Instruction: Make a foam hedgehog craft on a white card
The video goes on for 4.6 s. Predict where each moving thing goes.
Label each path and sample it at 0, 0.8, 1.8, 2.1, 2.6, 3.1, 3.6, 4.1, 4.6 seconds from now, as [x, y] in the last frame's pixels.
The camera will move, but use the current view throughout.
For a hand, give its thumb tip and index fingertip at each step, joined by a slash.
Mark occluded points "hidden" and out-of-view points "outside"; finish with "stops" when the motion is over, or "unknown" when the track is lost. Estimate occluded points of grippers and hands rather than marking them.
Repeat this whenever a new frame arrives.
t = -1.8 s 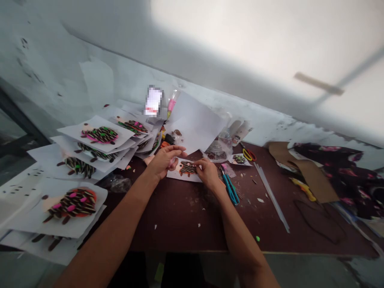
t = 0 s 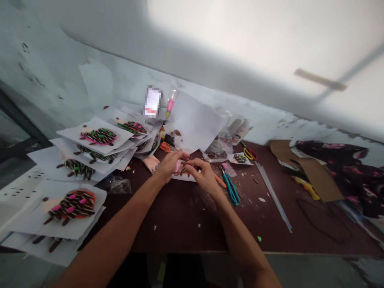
pink foam clay lump: [178, 166] [192, 160] [189, 159] [189, 158] [187, 161] [177, 160] [178, 166] [178, 169] [181, 169]
left hand: [184, 148]/[188, 156] [195, 159]/[190, 161] [194, 158]/[186, 160] [194, 157]/[191, 156] [195, 161]/[188, 160] [185, 150]/[185, 156] [196, 162]/[193, 164] [193, 159]/[190, 159] [196, 155]/[197, 170]
right hand: [185, 165]/[183, 167] [193, 160]/[197, 165] [190, 162]/[188, 164] [192, 162]/[189, 167] [191, 164]/[187, 163] [199, 158]/[198, 152] [189, 161]/[195, 154] [196, 156]/[195, 156] [188, 164]/[191, 154]

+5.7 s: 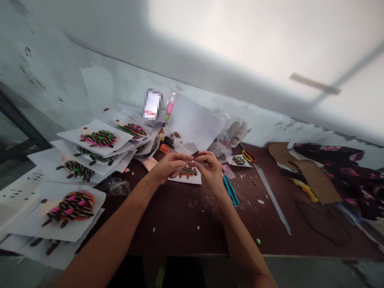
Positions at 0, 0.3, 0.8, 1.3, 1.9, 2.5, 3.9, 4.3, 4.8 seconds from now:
left hand: [188, 164]/[194, 160] [191, 163]/[188, 160] [186, 160]/[185, 158] [185, 159]/[185, 158] [185, 167]/[186, 165] [188, 169]/[189, 165] [184, 168]/[185, 166] stops
right hand: [194, 160]/[195, 163] [191, 163]/[189, 163] [191, 166]/[189, 166] [189, 168]/[187, 170] [189, 168]/[187, 171] [189, 169]/[186, 170] [190, 167]/[188, 170] [192, 169]/[185, 169] [193, 169]/[186, 169]

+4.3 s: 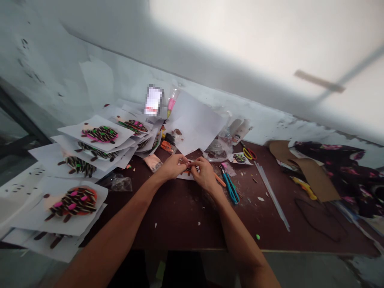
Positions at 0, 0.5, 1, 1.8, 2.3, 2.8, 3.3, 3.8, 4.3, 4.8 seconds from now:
pink foam clay lump: hidden hidden hidden hidden hidden hidden [178, 161] [185, 163] [192, 165] [187, 161]
left hand: [186, 167]/[188, 165] [185, 166]/[187, 164] [183, 166]/[186, 164] [182, 166]/[186, 164] [183, 168]/[187, 165] [183, 167]/[187, 166] [184, 147]/[186, 155] [193, 157]/[194, 157] [195, 162]/[191, 161] [192, 160]/[186, 158]
right hand: [193, 167]/[187, 167] [194, 166]/[187, 166] [193, 167]/[186, 166] [194, 167]/[187, 167] [194, 168]/[186, 167] [194, 168]/[187, 166] [197, 158]/[194, 161] [186, 163]/[185, 165] [195, 159]/[195, 161] [190, 163]/[189, 161]

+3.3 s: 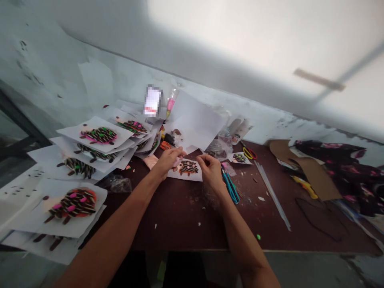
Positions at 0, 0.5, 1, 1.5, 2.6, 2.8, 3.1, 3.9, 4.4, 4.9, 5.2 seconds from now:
pink foam clay lump: [178, 162] [184, 163] [192, 165] [187, 162] [189, 160] [177, 152] [171, 159] [176, 168] [177, 167] [176, 169] [177, 170]
left hand: [184, 147]/[186, 155] [193, 157]/[193, 157] [195, 163]/[191, 161] [191, 160]/[186, 159] [194, 158]/[188, 156] [184, 149]/[182, 143] [178, 147]/[179, 152] [193, 159]/[188, 161] [193, 153]/[187, 161] [192, 161]/[191, 159] [194, 161]/[190, 160]
right hand: [197, 158]/[194, 161] [185, 163]/[185, 165] [195, 159]/[195, 161] [189, 163]/[189, 161] [197, 161]/[196, 165] [210, 155]/[207, 155] [203, 157]/[200, 160] [195, 161]/[194, 155] [208, 165]/[205, 167] [210, 171]/[207, 173] [197, 161]/[197, 164]

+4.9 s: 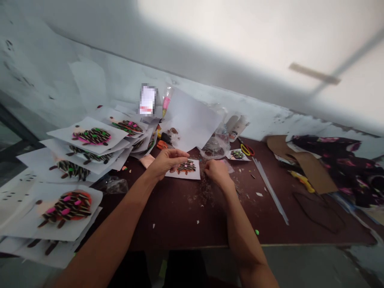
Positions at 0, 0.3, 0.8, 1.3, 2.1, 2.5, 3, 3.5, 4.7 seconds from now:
left hand: [189, 160]/[188, 157] [191, 159]/[187, 158] [191, 160]/[188, 158] [186, 160]/[185, 155] [183, 159]/[182, 155] stops
right hand: [208, 169]/[205, 171] [194, 159]/[194, 162] [189, 161]/[188, 161] [198, 153]/[202, 166] [194, 162]/[191, 162] [195, 163]/[195, 166] [193, 167]/[190, 166] stops

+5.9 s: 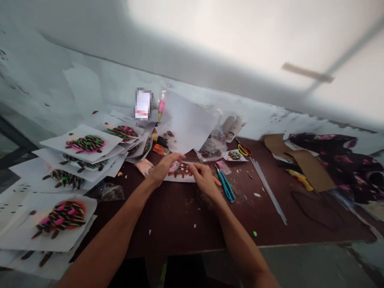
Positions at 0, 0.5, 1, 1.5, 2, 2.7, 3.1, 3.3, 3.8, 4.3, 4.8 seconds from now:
white card with foam hedgehog: [181, 172] [181, 172] [181, 172] [181, 172] [181, 172] [181, 172] [181, 169] [181, 170] [180, 169] [180, 166] [179, 160]
pink foam clay lump: [173, 171] [181, 171] [183, 164] [183, 163] [176, 155] [158, 146] [158, 147] [158, 147] [158, 147] [158, 147] hidden
clear plastic wrapper: hidden hidden [187, 167] [188, 165] [183, 161] [175, 145] [171, 140] stops
left hand: [179, 155]/[184, 159] [185, 158]/[187, 163] [186, 161]/[180, 163] [187, 161]/[177, 159] [176, 150]/[171, 151] [162, 160]/[167, 156] [162, 160]/[168, 154] [163, 160]/[168, 157] [163, 159]/[168, 159] [164, 155]/[167, 154] [165, 148]/[162, 149]
right hand: [189, 164]/[187, 175] [184, 167]/[185, 173] [187, 165]/[190, 172] [190, 163]/[188, 165] [184, 157]/[186, 159] [180, 143]/[176, 139] [197, 163]/[192, 161] [196, 163]/[192, 162] [197, 162]/[192, 161] [194, 161]/[193, 162] [191, 161]/[190, 158]

